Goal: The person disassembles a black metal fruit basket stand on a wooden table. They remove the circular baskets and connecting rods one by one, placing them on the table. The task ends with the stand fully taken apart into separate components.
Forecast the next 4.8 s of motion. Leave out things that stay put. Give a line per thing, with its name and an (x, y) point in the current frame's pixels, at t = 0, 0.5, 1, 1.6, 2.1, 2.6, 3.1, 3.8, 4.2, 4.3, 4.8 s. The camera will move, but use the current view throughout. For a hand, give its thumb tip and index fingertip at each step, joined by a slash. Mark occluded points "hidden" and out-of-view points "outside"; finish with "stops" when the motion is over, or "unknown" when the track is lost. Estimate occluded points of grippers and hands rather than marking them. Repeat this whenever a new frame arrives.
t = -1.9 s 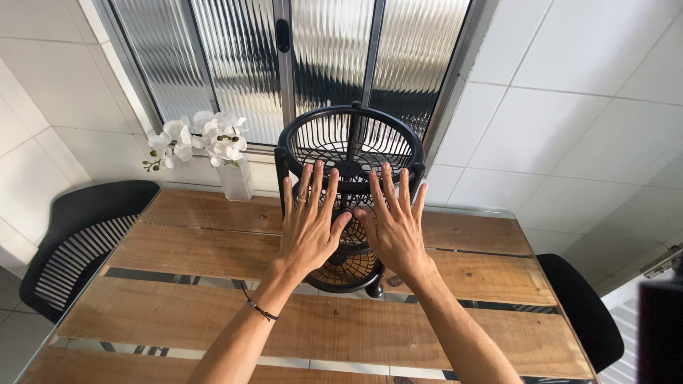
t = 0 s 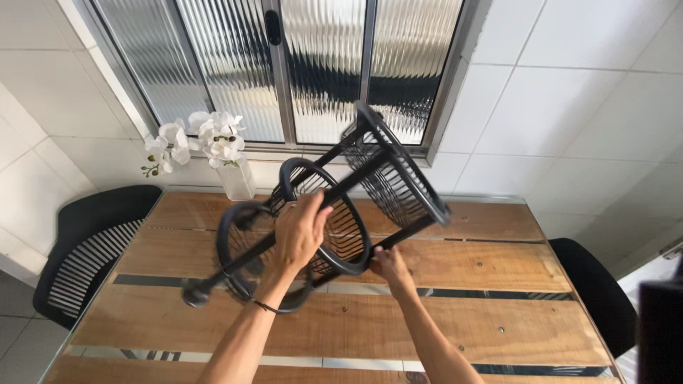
black tiered basket stand: (315, 219) (295, 222) (299, 234) (289, 229) (316, 211) (309, 214) (317, 211) (302, 219) (286, 230) (283, 235) (270, 273)
round black basket: (393, 173) (391, 213) (378, 222) (368, 213) (361, 203) (353, 211) (350, 202) (369, 208) (364, 214) (364, 222) (359, 273)
left hand: (330, 204)/(325, 192) (343, 241)/(347, 225) (317, 261)/(320, 243) (354, 282)/(342, 264) (329, 282)/(325, 263) (321, 293)/(319, 279) (314, 280)/(306, 263) (352, 273)/(342, 257) (377, 270)/(355, 254) (376, 273)/(355, 255) (367, 277)/(353, 263)
right hand: (384, 249)/(379, 245) (399, 261)/(410, 252) (386, 261)/(384, 266) (364, 274)/(365, 267) (329, 305)/(336, 263) (353, 200)/(353, 152) (384, 227)/(398, 183) (402, 278)/(402, 242) (365, 280)/(370, 250) (365, 277)/(370, 253) (365, 294)/(368, 271)

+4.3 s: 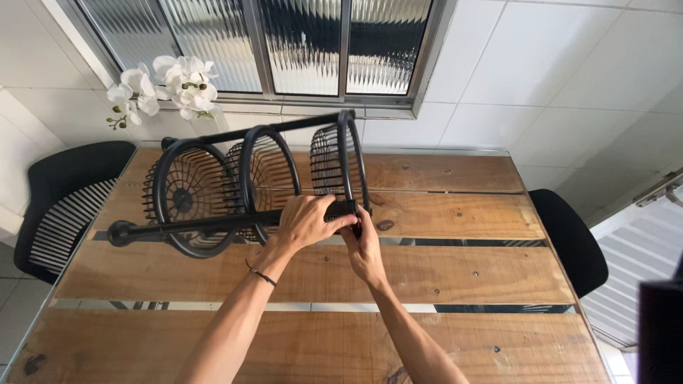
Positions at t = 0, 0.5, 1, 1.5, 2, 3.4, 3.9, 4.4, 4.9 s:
black tiered basket stand: (258, 189) (248, 229) (246, 230) (246, 229) (248, 229) (252, 227) stops
round black basket: (339, 174) (337, 226) (337, 221) (335, 225) (336, 224) (342, 219) stops
left hand: (353, 224)/(332, 208) (346, 230)/(333, 217) (349, 229)/(334, 218) (348, 230)/(333, 218) (347, 231)/(333, 220) (354, 232)/(344, 207) (356, 231)/(334, 221) (357, 233)/(335, 224) (354, 228)/(339, 211)
right hand: (343, 229)/(347, 205) (343, 246)/(346, 224) (344, 254)/(363, 220) (380, 262)/(388, 223) (347, 243)/(355, 223) (355, 229)/(354, 234) (356, 230)/(355, 234) (356, 231)/(356, 235) (347, 238)/(358, 227)

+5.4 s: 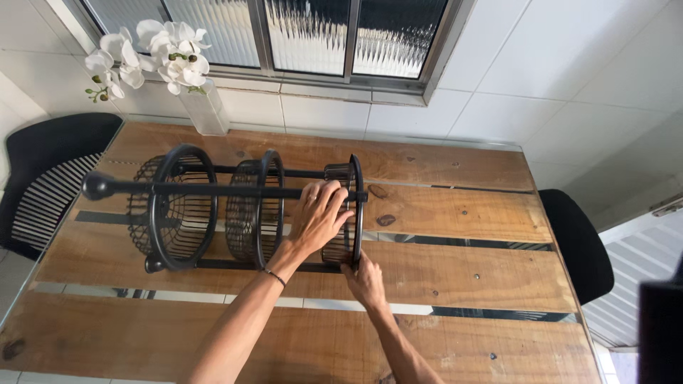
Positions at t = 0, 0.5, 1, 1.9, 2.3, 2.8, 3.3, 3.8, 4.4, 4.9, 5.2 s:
black tiered basket stand: (248, 211) (257, 204) (247, 213) (239, 217) stops
left hand: (349, 214)/(341, 195) (347, 292)/(335, 269) (346, 284)/(345, 272) (348, 236)/(346, 218) (347, 229)/(339, 210) (348, 220)/(334, 202) (349, 217)/(334, 197) (350, 216)/(333, 201) (351, 215)/(331, 203) (350, 211)/(336, 193) (347, 213)/(340, 190)
right hand: (344, 264)/(348, 253) (355, 238)/(352, 229) (349, 234)/(345, 223) (346, 246)/(349, 237) (344, 236)/(347, 231) (350, 224)/(345, 229) (352, 220)/(347, 227) (352, 218)/(347, 225) stops

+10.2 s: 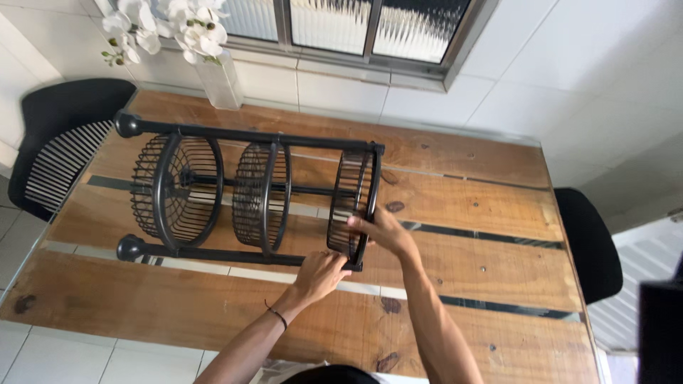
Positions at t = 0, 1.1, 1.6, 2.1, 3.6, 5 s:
left hand: (349, 276)/(343, 260) (364, 228)/(351, 208) (358, 214)/(344, 202) (359, 213)/(347, 195) (363, 209)/(355, 195) (363, 210)/(356, 185)
right hand: (349, 222)/(354, 216) (361, 233)/(361, 223) (360, 223)/(358, 214) (360, 220)/(358, 212) (361, 214)/(365, 208) (365, 212)/(364, 212)

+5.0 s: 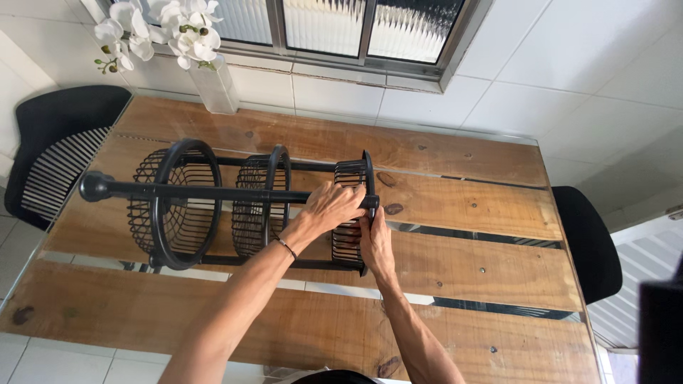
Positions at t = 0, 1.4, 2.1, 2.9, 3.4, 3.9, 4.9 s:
black tiered basket stand: (254, 205) (250, 204) (233, 219) stops
round black basket: (352, 211) (360, 206) (438, 190) (533, 191) (521, 174) (519, 171) (499, 162)
left hand: (362, 212)/(355, 188) (378, 210)/(366, 183) (397, 196)/(387, 187) (462, 208)/(452, 202) (459, 197)/(453, 187) (455, 196)/(443, 188) (323, 222)/(312, 197)
right hand: (364, 215)/(363, 215) (373, 213)/(377, 203) (472, 257)/(503, 240) (554, 238)/(568, 222) (543, 215)/(553, 203) (542, 211)/(551, 199) (330, 240)/(330, 209)

